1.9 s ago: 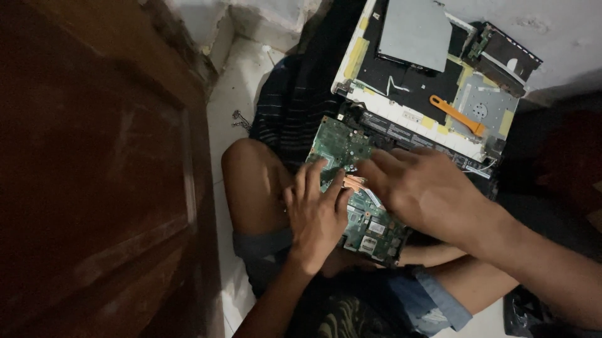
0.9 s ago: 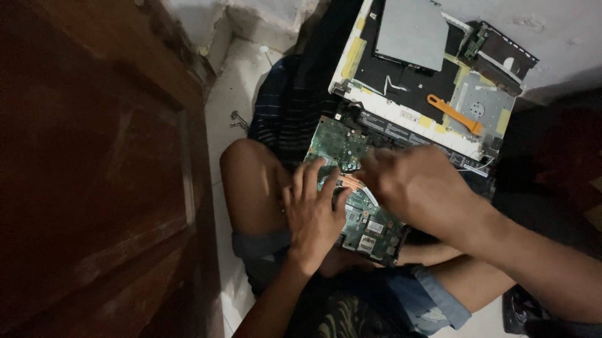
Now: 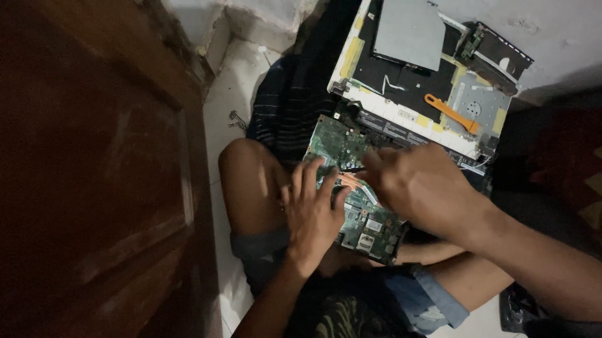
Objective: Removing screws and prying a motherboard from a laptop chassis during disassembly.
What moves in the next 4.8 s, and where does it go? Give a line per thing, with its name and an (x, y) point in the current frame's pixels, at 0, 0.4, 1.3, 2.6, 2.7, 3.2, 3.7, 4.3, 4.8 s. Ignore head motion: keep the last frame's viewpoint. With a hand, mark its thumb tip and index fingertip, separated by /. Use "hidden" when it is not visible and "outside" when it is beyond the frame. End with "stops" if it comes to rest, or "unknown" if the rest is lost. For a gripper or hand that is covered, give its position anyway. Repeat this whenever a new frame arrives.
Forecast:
right hand: (377, 176)/(390, 179) (367, 167)/(388, 173) (365, 172)/(385, 170) (388, 180)/(383, 170) (382, 174)/(382, 173) (362, 173)/(384, 172) (374, 177)/(383, 176) (361, 168)/(372, 157) (366, 176)/(378, 178)

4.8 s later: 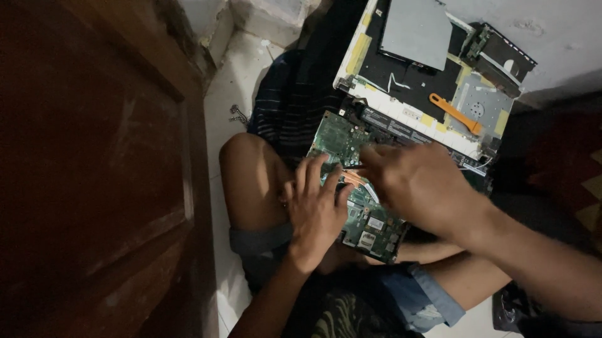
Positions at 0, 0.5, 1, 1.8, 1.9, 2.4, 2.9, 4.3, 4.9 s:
black screwdriver: (358, 167) (364, 167) (361, 166) (371, 164) (364, 168) (357, 166) (357, 166) (462, 248) (461, 275)
left hand: (352, 185)/(340, 167) (352, 187)/(339, 167) (352, 186)/(341, 168) (353, 186)/(340, 169) (353, 187)/(340, 170) (354, 186)/(341, 168) (355, 183)/(342, 167) (361, 198)/(363, 175) (446, 238)/(452, 235)
right hand: (372, 172)/(383, 175) (370, 168)/(389, 170) (371, 166)/(389, 167) (386, 175)/(384, 159) (386, 176)/(382, 166) (382, 175)/(377, 170) (374, 177)/(380, 174) (465, 263)/(474, 258) (466, 291)/(477, 286)

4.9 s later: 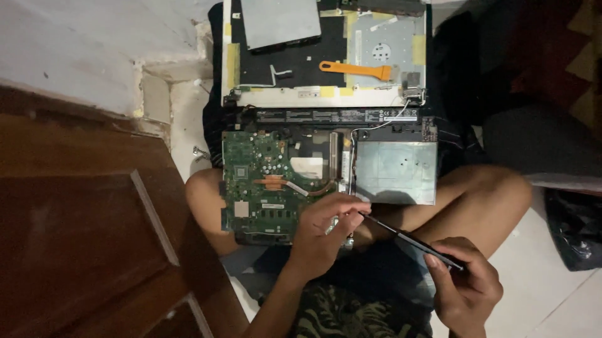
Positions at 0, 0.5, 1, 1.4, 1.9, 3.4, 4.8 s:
black screwdriver: (416, 243) (408, 243) (388, 249) (386, 247) (389, 252) (397, 263) (397, 259)
left hand: (356, 217)/(368, 210) (357, 214)/(368, 211) (351, 218)/(362, 213) (342, 215)/(355, 210) (346, 217)/(357, 216) (347, 234)/(358, 236) (344, 233)/(350, 232)
right hand: (426, 259)/(434, 251) (419, 260)/(428, 252) (396, 271)/(403, 263) (398, 270)/(403, 263) (398, 273)/(404, 265) (403, 282)/(417, 276) (411, 281)/(413, 272)

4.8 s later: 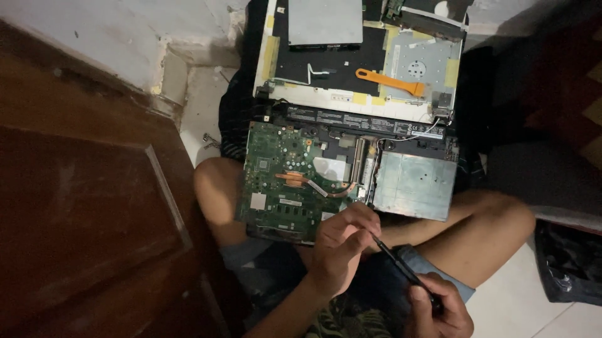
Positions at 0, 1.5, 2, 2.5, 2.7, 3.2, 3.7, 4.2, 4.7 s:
black screwdriver: (403, 268) (330, 193) (316, 193) (314, 194) (313, 195) (309, 196) (307, 195) (306, 195) (301, 194)
left hand: (368, 236)/(372, 235) (296, 189)/(285, 170) (293, 189)/(290, 181) (294, 188)/(291, 184) stops
right hand: (415, 291)/(418, 282) (356, 233)/(339, 190) (345, 235)/(323, 194) (342, 234)/(320, 194) (344, 235)/(319, 194) (342, 225)/(315, 194) (340, 226)/(316, 194) (327, 211)/(334, 205) (323, 211)/(320, 200)

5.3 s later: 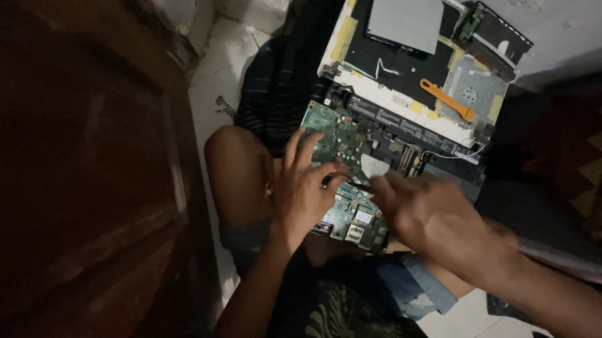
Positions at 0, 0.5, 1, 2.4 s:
right hand: (383, 203)/(386, 193) (375, 196)/(400, 203) (382, 210)/(383, 202) (376, 204)/(389, 208)

